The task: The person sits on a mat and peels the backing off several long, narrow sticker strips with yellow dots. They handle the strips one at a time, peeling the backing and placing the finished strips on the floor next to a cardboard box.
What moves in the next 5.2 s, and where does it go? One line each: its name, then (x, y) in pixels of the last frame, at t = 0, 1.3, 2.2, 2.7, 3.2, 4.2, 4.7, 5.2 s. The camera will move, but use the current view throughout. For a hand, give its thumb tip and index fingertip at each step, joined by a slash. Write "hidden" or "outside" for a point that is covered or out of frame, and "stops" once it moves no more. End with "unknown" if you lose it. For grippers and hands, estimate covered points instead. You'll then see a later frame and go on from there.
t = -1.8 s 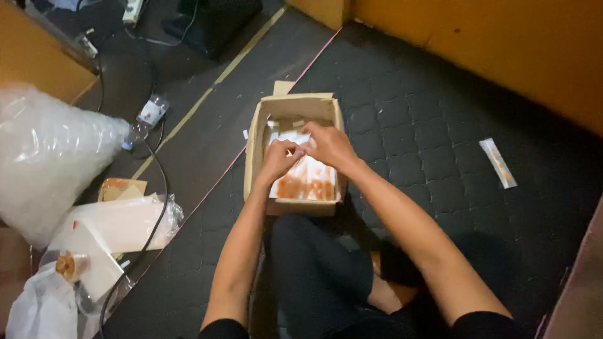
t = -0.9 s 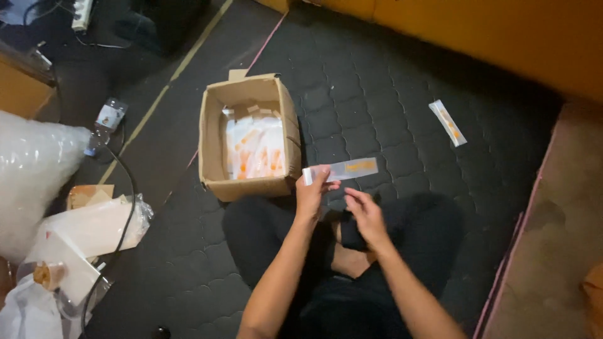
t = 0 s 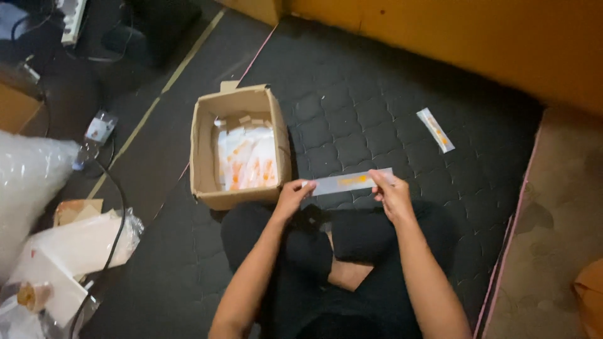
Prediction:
long clear plastic strip with yellow print: (347, 183) (345, 194) (337, 199) (334, 200) (330, 197) (328, 170) (342, 172) (352, 174)
left hand: (316, 184)/(316, 188) (331, 197)/(334, 190) (330, 162)/(329, 169) (334, 164)/(332, 168) (333, 154)/(332, 160) (306, 142)/(307, 145) (322, 174)/(323, 171) (312, 178)/(312, 178)
right hand: (371, 172)/(372, 174) (341, 172)/(340, 172) (344, 220)/(340, 218) (337, 222)/(334, 221) (330, 225)/(332, 225) (347, 191)/(348, 190) (336, 182)/(331, 185) (357, 169)/(349, 166)

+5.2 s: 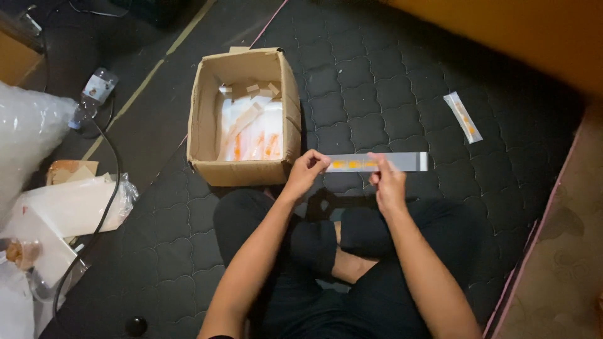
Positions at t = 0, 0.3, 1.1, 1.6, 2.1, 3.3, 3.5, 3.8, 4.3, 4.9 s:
long clear plastic strip with yellow print: (374, 162) (370, 159) (370, 159) (372, 158) (353, 182) (344, 160) (342, 160) (339, 162) (348, 165) (346, 168)
left hand: (329, 162)/(329, 162) (326, 157)/(326, 160) (326, 157)/(327, 158) (328, 169)/(329, 170) (351, 170)/(351, 178) (343, 126)/(335, 146) (342, 128)/(334, 147) (338, 130)/(333, 147) (352, 151)/(356, 144) (355, 148)/(362, 156)
right hand: (381, 156)/(372, 153) (400, 153)/(396, 151) (399, 153)/(395, 151) (392, 154)/(392, 151) (348, 179)/(352, 180) (345, 197)/(339, 200) (344, 197)/(339, 200) (339, 201)/(336, 198) (345, 165)/(346, 161) (352, 164)/(349, 158)

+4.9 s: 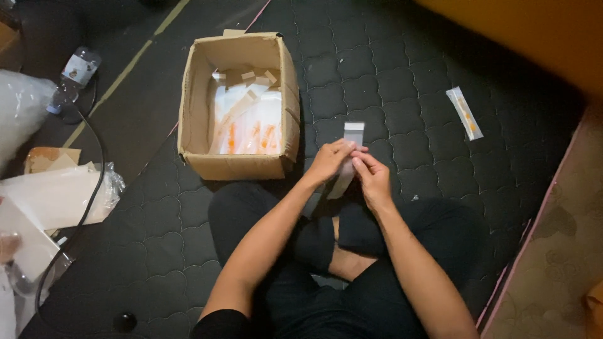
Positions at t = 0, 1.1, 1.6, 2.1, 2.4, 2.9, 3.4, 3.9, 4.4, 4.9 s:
long clear plastic strip with yellow print: (347, 165) (338, 151) (339, 149) (363, 149) (360, 159) (360, 152) (357, 150) (357, 149) (352, 144) (361, 177)
left hand: (358, 144)/(364, 152) (342, 123)/(347, 132) (340, 122)/(341, 127) (339, 151)/(338, 149) (339, 155)/(338, 153) (327, 149)/(327, 148) (323, 146)/(324, 148) (325, 147)/(326, 148) (326, 152)/(326, 152) (345, 169)/(353, 163)
right hand: (354, 161)/(350, 154) (349, 195)/(340, 194) (350, 195)/(348, 191) (395, 147)/(385, 151) (341, 150)/(337, 157) (401, 143)/(395, 153) (396, 142)/(392, 148) (396, 143)/(392, 147) (390, 148)/(393, 143) (354, 159)/(355, 170)

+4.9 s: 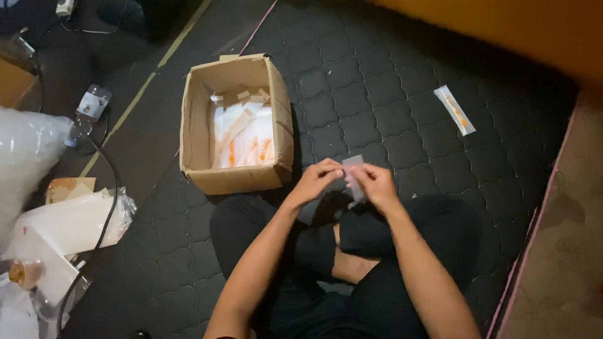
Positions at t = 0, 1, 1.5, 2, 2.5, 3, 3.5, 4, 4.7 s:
long clear plastic strip with yellow print: (355, 183) (333, 175) (331, 175) (331, 174) (367, 161) (377, 178) (366, 163) stops
left hand: (340, 176)/(347, 170) (332, 132)/(332, 137) (330, 132)/(331, 137) (330, 131)/(330, 136) (321, 158)/(318, 157) (344, 175)/(343, 173) (318, 170)/(317, 170) (317, 168)/(316, 168) (315, 166)/(314, 165)
right hand: (347, 166)/(349, 176) (331, 207)/(327, 208) (330, 205)/(325, 206) (331, 205)/(326, 206) (399, 165)/(395, 166) (357, 170)/(353, 178) (400, 155)/(391, 155) (400, 157)/(392, 154) (396, 160)/(390, 164)

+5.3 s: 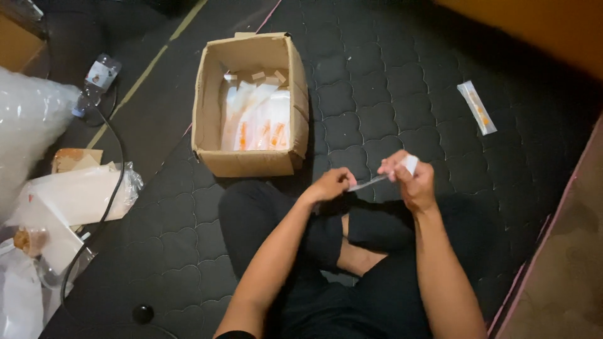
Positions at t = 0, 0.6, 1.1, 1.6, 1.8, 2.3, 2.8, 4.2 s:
long clear plastic strip with yellow print: (379, 178) (356, 177) (346, 156) (345, 156) (344, 156) (344, 159) (355, 167) (440, 131)
left hand: (347, 184)/(353, 184) (360, 148)/(367, 151) (341, 115)/(353, 117) (340, 117)/(352, 117) (342, 117)/(353, 118) (352, 120)/(357, 122) (356, 135)/(364, 138) (351, 140)/(353, 126)
right hand: (396, 163)/(393, 180) (369, 163)/(353, 165) (361, 193)/(346, 197) (363, 192)/(347, 196) (363, 194)/(346, 197) (355, 200)/(343, 202) (360, 176)/(358, 163) (441, 128)/(458, 122)

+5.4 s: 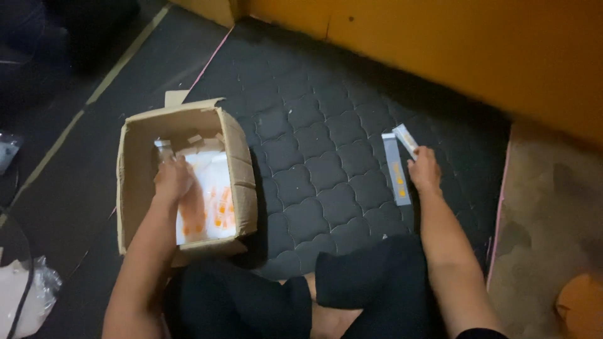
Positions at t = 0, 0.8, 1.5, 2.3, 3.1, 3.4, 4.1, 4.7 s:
short whitish plastic packet with yellow print: (411, 146) (378, 137) (391, 171) stops
long clear plastic strip with yellow print: (179, 184) (183, 185) (202, 178) (310, 202) (331, 217) (326, 219) stops
left hand: (186, 174)/(181, 163) (178, 155)/(174, 164) (193, 142)/(190, 138) (286, 219)/(283, 218) (290, 226)/(287, 227) (290, 224)/(287, 225) (282, 219)/(278, 220) (286, 227)/(282, 229)
right hand: (410, 161)/(416, 153) (390, 146)/(391, 132) (367, 170)/(365, 164) (325, 226)/(326, 221) (350, 226)/(343, 208) (368, 217)/(368, 206) (368, 206)/(374, 199) (370, 207)/(377, 199)

